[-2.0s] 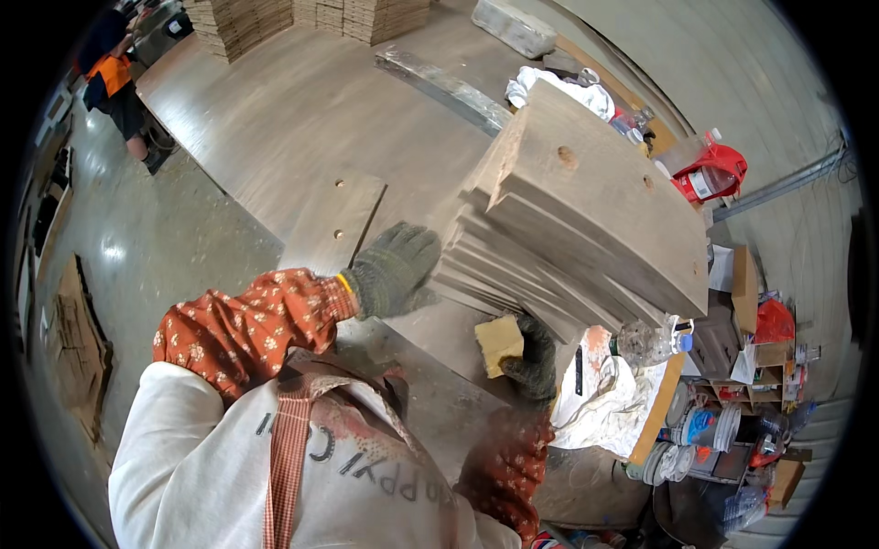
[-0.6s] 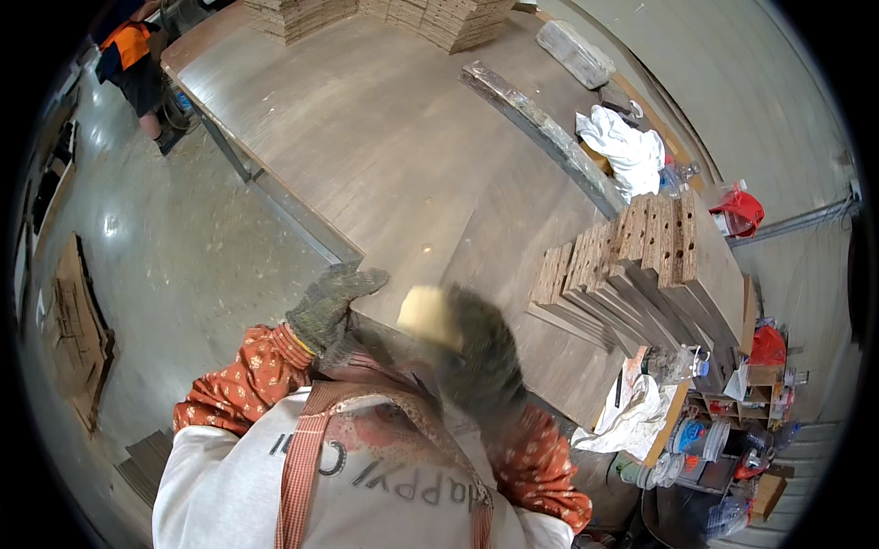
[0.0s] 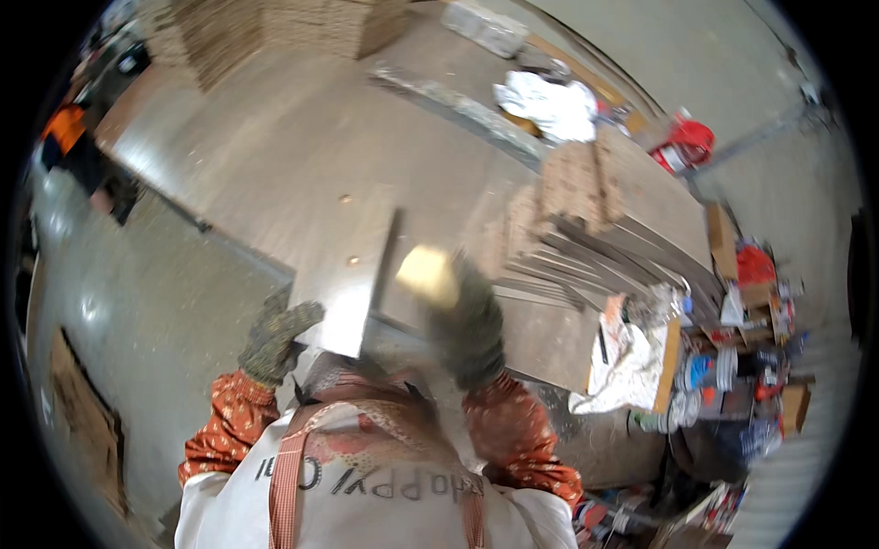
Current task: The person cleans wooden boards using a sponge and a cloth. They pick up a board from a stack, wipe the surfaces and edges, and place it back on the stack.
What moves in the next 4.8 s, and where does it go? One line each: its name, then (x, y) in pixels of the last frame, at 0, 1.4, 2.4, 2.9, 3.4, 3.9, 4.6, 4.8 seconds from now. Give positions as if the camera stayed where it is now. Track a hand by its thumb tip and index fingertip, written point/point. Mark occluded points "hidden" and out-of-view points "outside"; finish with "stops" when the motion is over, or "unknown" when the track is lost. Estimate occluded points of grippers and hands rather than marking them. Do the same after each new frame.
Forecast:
wooden board with drilled holes: (345, 269) (394, 273) (296, 221) (394, 180) (340, 239) (351, 243) (322, 181) (360, 190)
yellow sponge: (429, 276) hidden hidden hidden hidden hidden (632, 288) (632, 288)
white cloth: (618, 371) (567, 334) (356, 297) (342, 231) (444, 214) (445, 298) (453, 333) (485, 343)
left hand: (317, 339)/(318, 307) (392, 313)/(370, 266) (313, 293)/(270, 235) (357, 314)/(329, 245) (298, 322)/(293, 278) (299, 297)/(315, 262) (376, 235)/(377, 172) (446, 240)/(470, 153)
right hand: (427, 295)/(452, 257) (561, 377)/(584, 352) (347, 310)/(358, 284) (342, 329)/(327, 284) (474, 194)/(500, 168) (455, 277)/(471, 256) (462, 339)/(483, 308) (493, 354)/(517, 320)

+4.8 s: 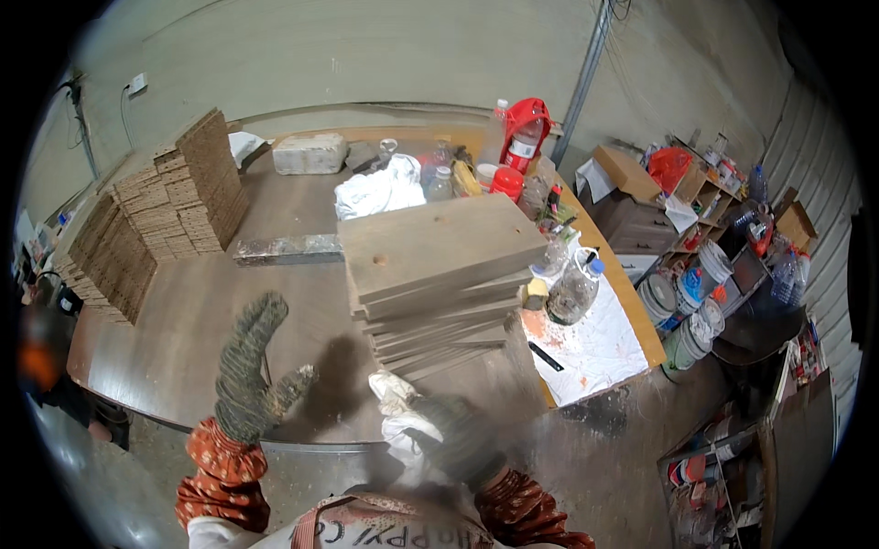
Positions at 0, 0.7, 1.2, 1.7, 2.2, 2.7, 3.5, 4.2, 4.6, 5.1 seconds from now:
yellow sponge: (536, 294) (536, 294) (536, 294) (536, 294) (550, 267) (564, 239) (537, 197) (459, 184) (463, 193) (446, 194)
white cloth: (405, 428) (568, 357) (550, 302) (502, 310) (320, 407) (266, 383) (299, 369) (301, 365) (297, 371) (297, 373)
left hand: (307, 375)/(280, 309) (399, 304)/(369, 205) (413, 313)/(368, 214) (540, 409)/(537, 343) (293, 400)/(294, 384) (375, 371)/(394, 306) (404, 350)/(406, 280) (414, 344)/(412, 284) (415, 345)/(411, 290) (425, 354)/(413, 278)
right hand: (402, 436)/(405, 401) (576, 355)/(590, 340) (565, 305)/(579, 281) (531, 421)/(507, 365) (507, 290)/(519, 273) (566, 245)/(568, 221) (550, 221)/(537, 171) (475, 213)/(448, 157) (480, 217)/(452, 163) (470, 212)/(444, 158)

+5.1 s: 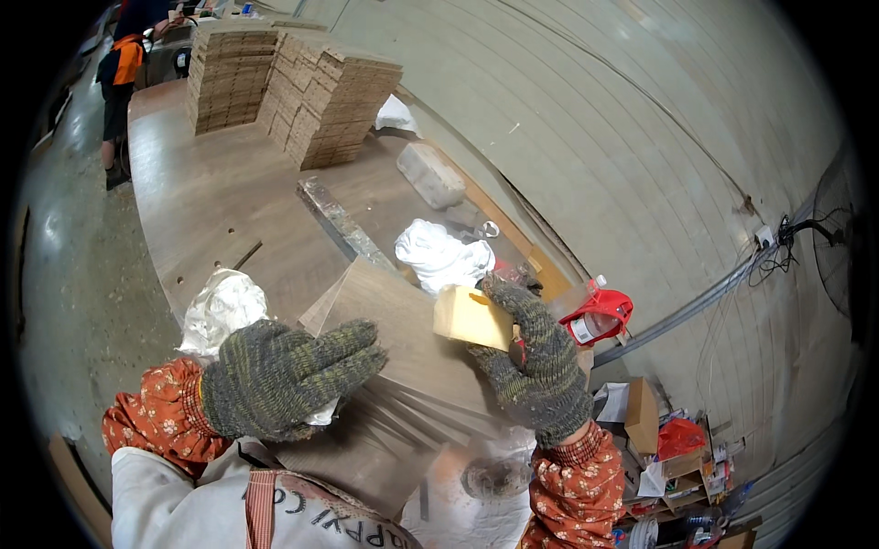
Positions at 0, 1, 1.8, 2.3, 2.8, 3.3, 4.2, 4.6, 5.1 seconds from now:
wooden board with drilled holes: (419, 340) (393, 330) (414, 345) (400, 335) (423, 349) (435, 349) (426, 348) (412, 286) (438, 366)
yellow sponge: (472, 318) (411, 306) (532, 314) (420, 399) (528, 437) (501, 437) (494, 299) (510, 301) (487, 452)
white cloth: (224, 312) (225, 313) (210, 311) (237, 187) (281, 247) (286, 287) (296, 386) (381, 338) (311, 282)
left hand: (326, 410)/(377, 352) (326, 380)/(343, 340) (298, 371)/(312, 339) (375, 266)/(393, 230) (398, 296)/(404, 269) (373, 280)/(380, 261) (358, 287)/(366, 235) (438, 458)/(466, 427) (407, 337)/(431, 303)
right hand: (479, 350)/(502, 288) (423, 357)/(435, 272) (533, 351)/(570, 291) (411, 435)/(469, 359) (510, 455)/(554, 421) (458, 444)/(502, 405) (489, 325)/(510, 284) (486, 332)/(505, 297) (479, 459)/(504, 419)

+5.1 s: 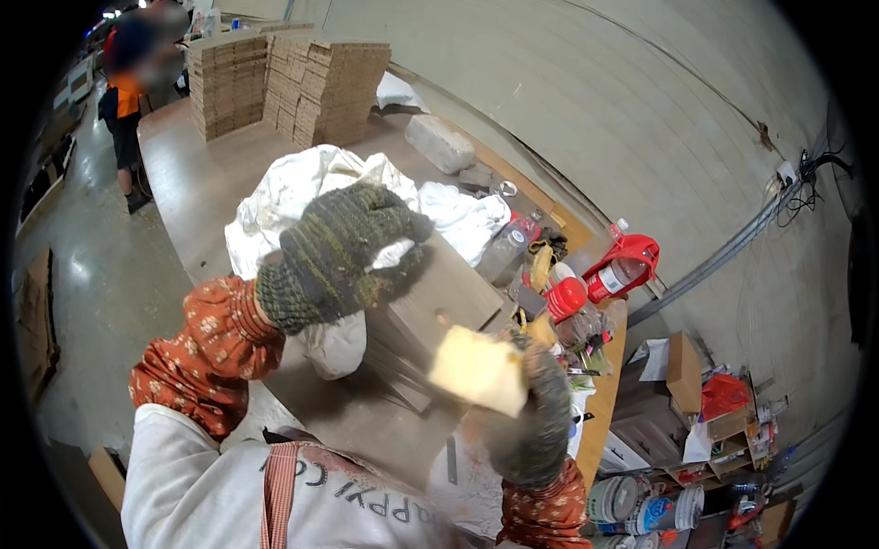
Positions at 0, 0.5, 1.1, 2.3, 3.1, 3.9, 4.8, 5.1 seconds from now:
wooden board with drilled holes: (426, 285) (430, 293) (419, 266) (402, 269) (395, 258) (406, 272) (407, 280) (399, 273)
yellow sponge: (478, 371) (529, 318) (552, 262) (451, 248) (429, 318) (512, 285) (451, 377) (450, 329)
white cloth: (302, 220) (315, 213) (316, 199) (237, 331) (232, 286) (216, 284) (189, 307) (204, 278)
left hand: (398, 264)/(418, 228) (394, 274)/(417, 240) (361, 289)/(386, 252) (287, 386)/(293, 331) (340, 349)/(374, 279) (339, 345)/(378, 304) (341, 340)/(378, 299) (327, 324)/(363, 285)
right hand: (482, 391)/(505, 343) (520, 354)/(547, 307) (543, 296)/(584, 249) (456, 295)/(480, 212) (444, 357)/(436, 279) (516, 335)/(555, 258) (464, 396)/(477, 355) (448, 378)/(458, 314)

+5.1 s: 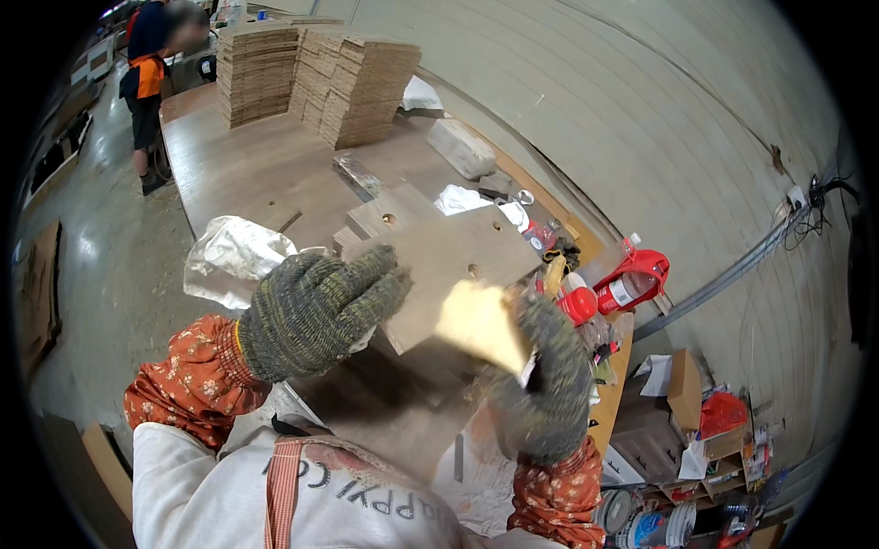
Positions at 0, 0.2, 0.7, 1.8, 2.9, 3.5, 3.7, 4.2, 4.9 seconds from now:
wooden board with drilled holes: (439, 272) (436, 272) (452, 292) (482, 302) (515, 328) (507, 309) (507, 309) (507, 309) (479, 316)
yellow sponge: (483, 327) (432, 346) (506, 327) (593, 350) (465, 388) (574, 406) (588, 381) (549, 401) (494, 430)
white cloth: (236, 264) (237, 265) (243, 276) (301, 353) (351, 393) (250, 336) (361, 375) (348, 330) (363, 225)
left hand: (357, 317)/(398, 281) (351, 315)/(395, 281) (338, 304)/(390, 278) (337, 327)/(374, 282) (374, 356)/(402, 312) (248, 273)/(263, 190) (354, 354)/(395, 290) (347, 263)/(405, 236) (506, 284)/(556, 250)
right hand: (477, 374)/(493, 313) (455, 388)/(462, 318) (513, 364)/(534, 315) (587, 371)/(606, 338) (436, 423)/(487, 382) (553, 418)/(588, 405) (561, 396)/(601, 379) (529, 412)/(552, 390) (513, 284)/(510, 251)

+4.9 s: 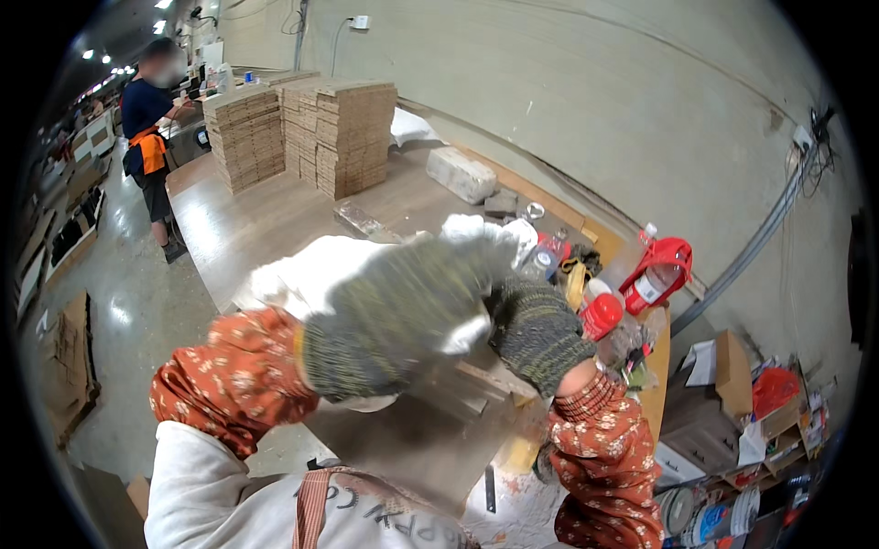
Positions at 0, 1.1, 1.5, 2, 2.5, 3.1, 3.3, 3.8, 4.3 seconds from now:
wooden board with drilled holes: (460, 350) (418, 314) (431, 317) (447, 320) (463, 323) (462, 328) (448, 331) (444, 340) (415, 334)
white cloth: (316, 281) (302, 340) (424, 400) (388, 370) (553, 396) (581, 338) (514, 362) (508, 373) (589, 375)
left hand: (474, 315)/(516, 270) (313, 233)/(324, 195) (433, 306)/(474, 267) (386, 347)/(412, 279) (400, 376)/(440, 279) (382, 369)/(430, 275) (368, 372)/(430, 284) (423, 377)/(464, 344) (366, 343)/(408, 316)
right hand: (505, 309)/(497, 275) (486, 299)/(480, 262) (498, 307)/(536, 211) (398, 380)/(402, 292) (547, 376)/(571, 319) (565, 351)/(578, 295) (529, 335)/(531, 282) (501, 394)/(521, 342) (586, 358)/(617, 300)

